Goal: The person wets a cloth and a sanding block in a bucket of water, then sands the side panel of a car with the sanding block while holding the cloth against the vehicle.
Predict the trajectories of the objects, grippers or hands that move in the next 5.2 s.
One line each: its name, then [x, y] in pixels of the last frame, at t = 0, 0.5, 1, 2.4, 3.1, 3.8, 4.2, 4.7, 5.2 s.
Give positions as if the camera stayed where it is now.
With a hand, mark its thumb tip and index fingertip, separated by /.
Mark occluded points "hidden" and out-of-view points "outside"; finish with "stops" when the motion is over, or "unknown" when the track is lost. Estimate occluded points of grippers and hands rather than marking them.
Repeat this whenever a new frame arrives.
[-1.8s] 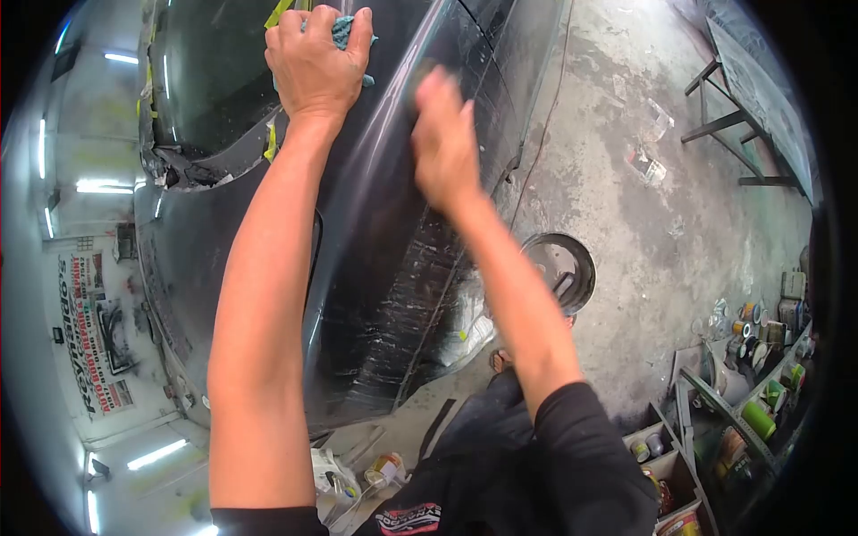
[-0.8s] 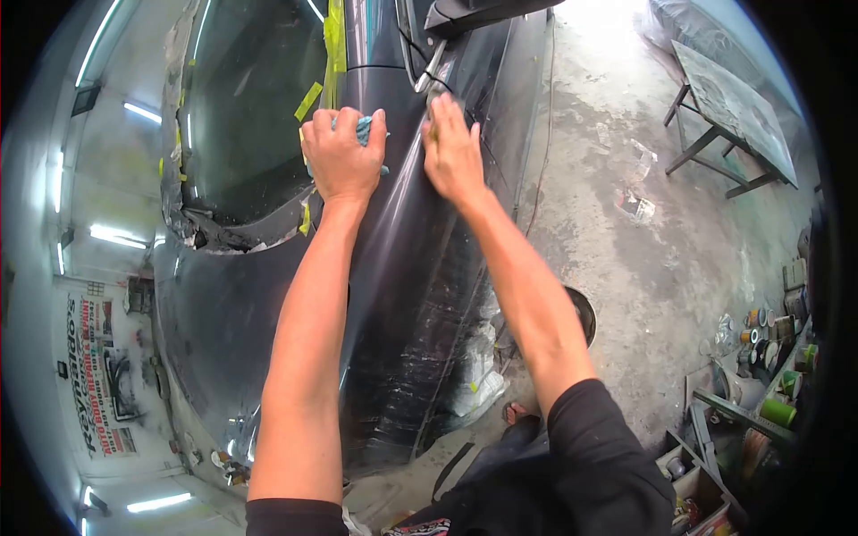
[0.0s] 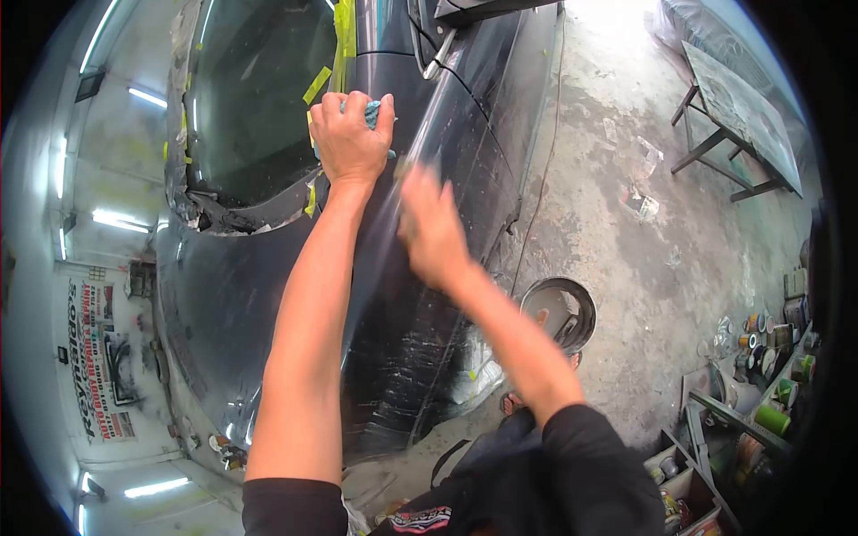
sanding block with sandpaper: [406, 178] [385, 229] [392, 266] [372, 275] [448, 194] hidden hidden [443, 229] [441, 217]
right hand: [403, 226]/[408, 180] [384, 274]/[384, 233] [378, 312]/[387, 269] [387, 300]/[375, 272] [437, 223]/[449, 191] [466, 185]/[472, 161] unknown

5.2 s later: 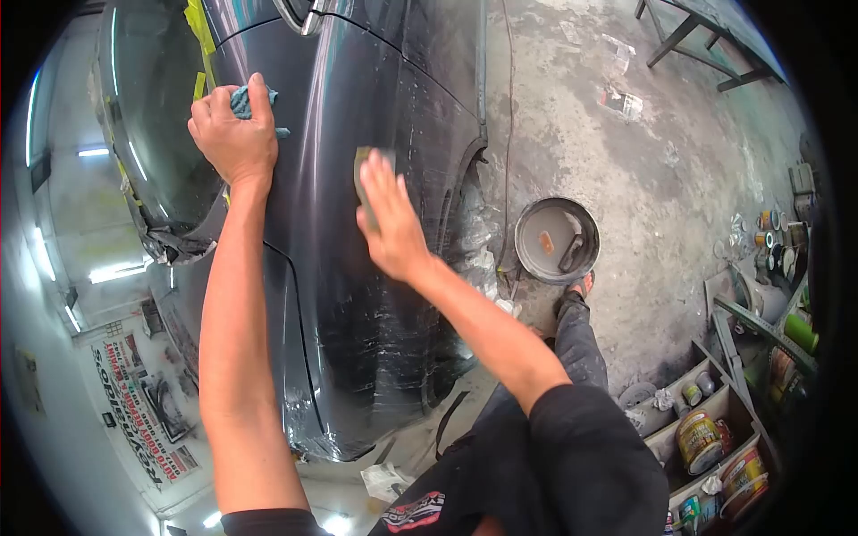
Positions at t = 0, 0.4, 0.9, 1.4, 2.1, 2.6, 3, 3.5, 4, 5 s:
sanding block with sandpaper: [367, 178] [359, 132] [371, 74] [345, 35] [346, 39] [370, 151] [377, 148] [374, 208] [377, 293] [344, 248]
right hand: [358, 195]/[368, 147] [359, 159]/[362, 116] [363, 94]/[365, 63] [338, 47]/[340, 24] [347, 52]/[343, 33] [354, 165]/[367, 121] [371, 163]/[378, 123] [371, 219]/[372, 179] [378, 295]/[371, 257] [352, 284]/[338, 242]

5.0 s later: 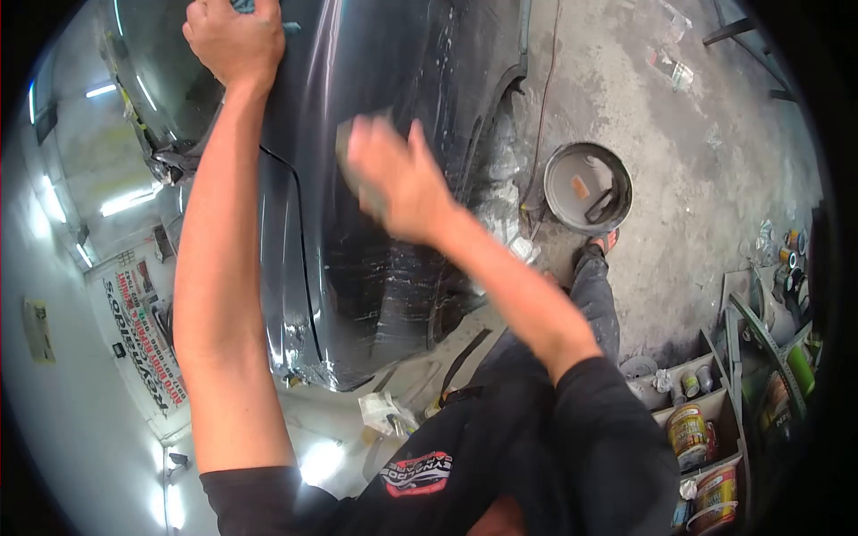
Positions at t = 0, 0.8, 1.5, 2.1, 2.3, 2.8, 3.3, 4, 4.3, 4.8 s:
blue cloth: [244, 5] [290, 28] outside outside outside outside outside [290, 27] stops
sanding block with sandpaper: [357, 158] [373, 225] [408, 43] [405, 93] outside outside outside [349, 221] [330, 204] [353, 235]
right hand: [364, 200]/[350, 151] [383, 246]/[361, 219] [407, 84]/[407, 39] [403, 102]/[411, 56] [423, 17]/outside [392, 15]/outside [391, 22]/outside [368, 214]/[336, 195] [348, 204]/[323, 173] [365, 241]/[338, 208]

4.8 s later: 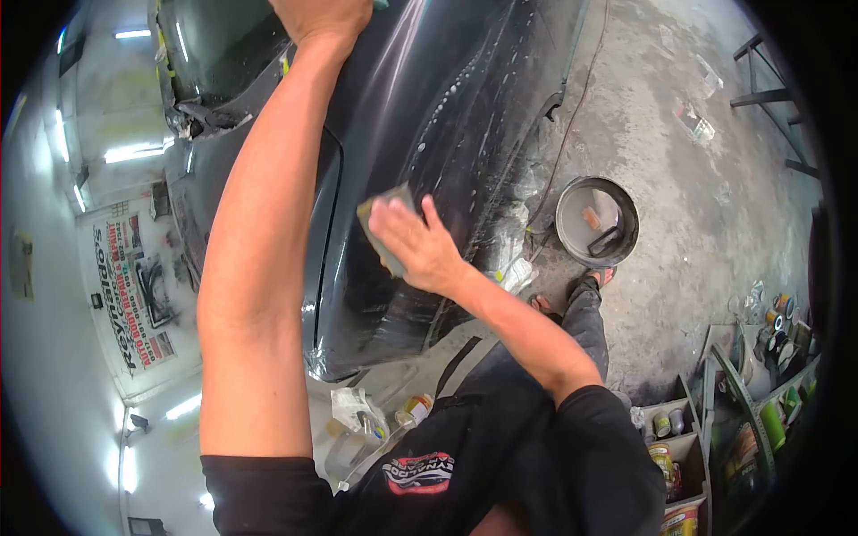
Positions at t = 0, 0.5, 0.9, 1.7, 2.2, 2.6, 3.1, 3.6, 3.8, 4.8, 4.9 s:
blue cloth: [379, 4] [378, 3] [378, 4] outside outside [379, 4] outside outside outside [377, 1] [378, 2]
sanding block with sandpaper: [383, 225] [397, 216] [402, 201] [475, 48] [434, 83] [443, 24] [412, 34] [409, 33] [384, 144] [389, 126] [404, 68]
right hand: [392, 233]/[377, 195] [403, 215]/[387, 184] [407, 206]/[401, 168] [461, 83]/[475, 42] [436, 118]/[443, 71] [418, 71]/[431, 19] [405, 72]/[406, 26] [411, 60]/[411, 9] [414, 145]/[383, 111] [406, 149]/[377, 120] [411, 114]/[391, 65]

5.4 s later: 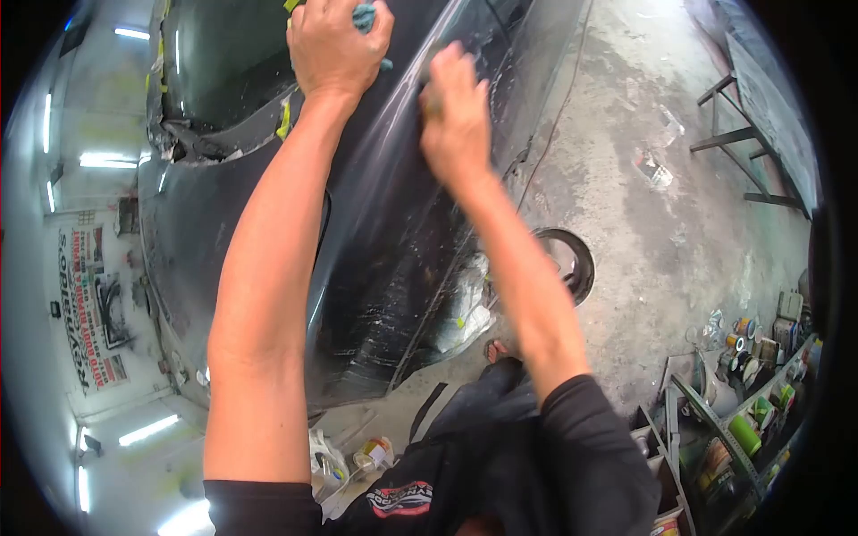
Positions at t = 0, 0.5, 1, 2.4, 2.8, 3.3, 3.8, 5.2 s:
blue cloth: [363, 17] [363, 20] [363, 19] [385, 64] [386, 65] [361, 26] stops
sanding block with sandpaper: [433, 78] [427, 60] [430, 77] [410, 141] [365, 214] [417, 120] [436, 54] [434, 46]
right hand: [424, 106]/[432, 61] [429, 90]/[437, 40] [434, 100]/[436, 46] [410, 166]/[396, 131] [388, 229]/[367, 204] [407, 148]/[408, 109] [421, 95]/[435, 46] [420, 63]/[444, 23]

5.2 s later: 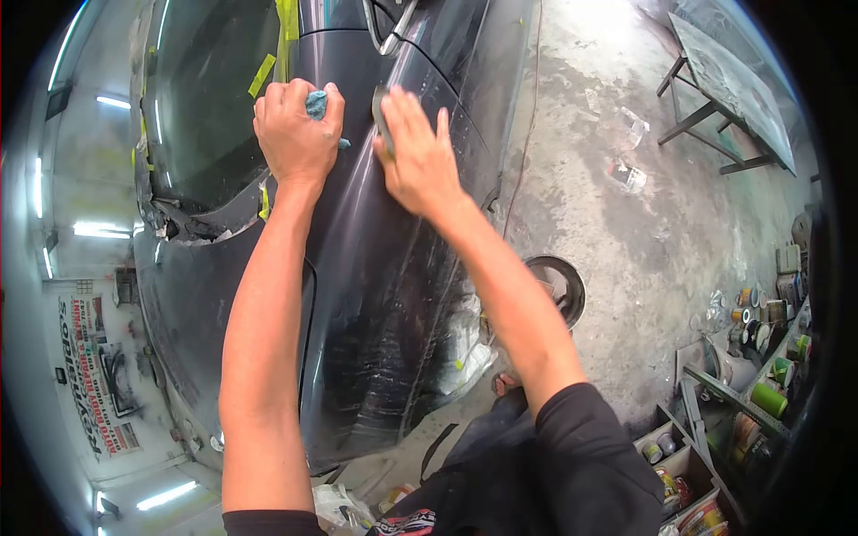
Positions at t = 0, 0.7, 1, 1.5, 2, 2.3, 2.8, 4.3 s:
blue cloth: [316, 105] [318, 103] [318, 105] [342, 145] [343, 146] [343, 147] [344, 147] hidden
sanding block with sandpaper: [383, 118] [355, 206] [369, 172] [335, 289] [335, 352] [346, 274] [336, 303] [327, 326]
right hand: [374, 136]/[389, 94] [355, 225]/[351, 182] [373, 208]/[358, 168] [345, 314]/[329, 285] [349, 359]/[320, 338] [357, 296]/[333, 269] [348, 303]/[330, 274] [336, 335]/[321, 313]

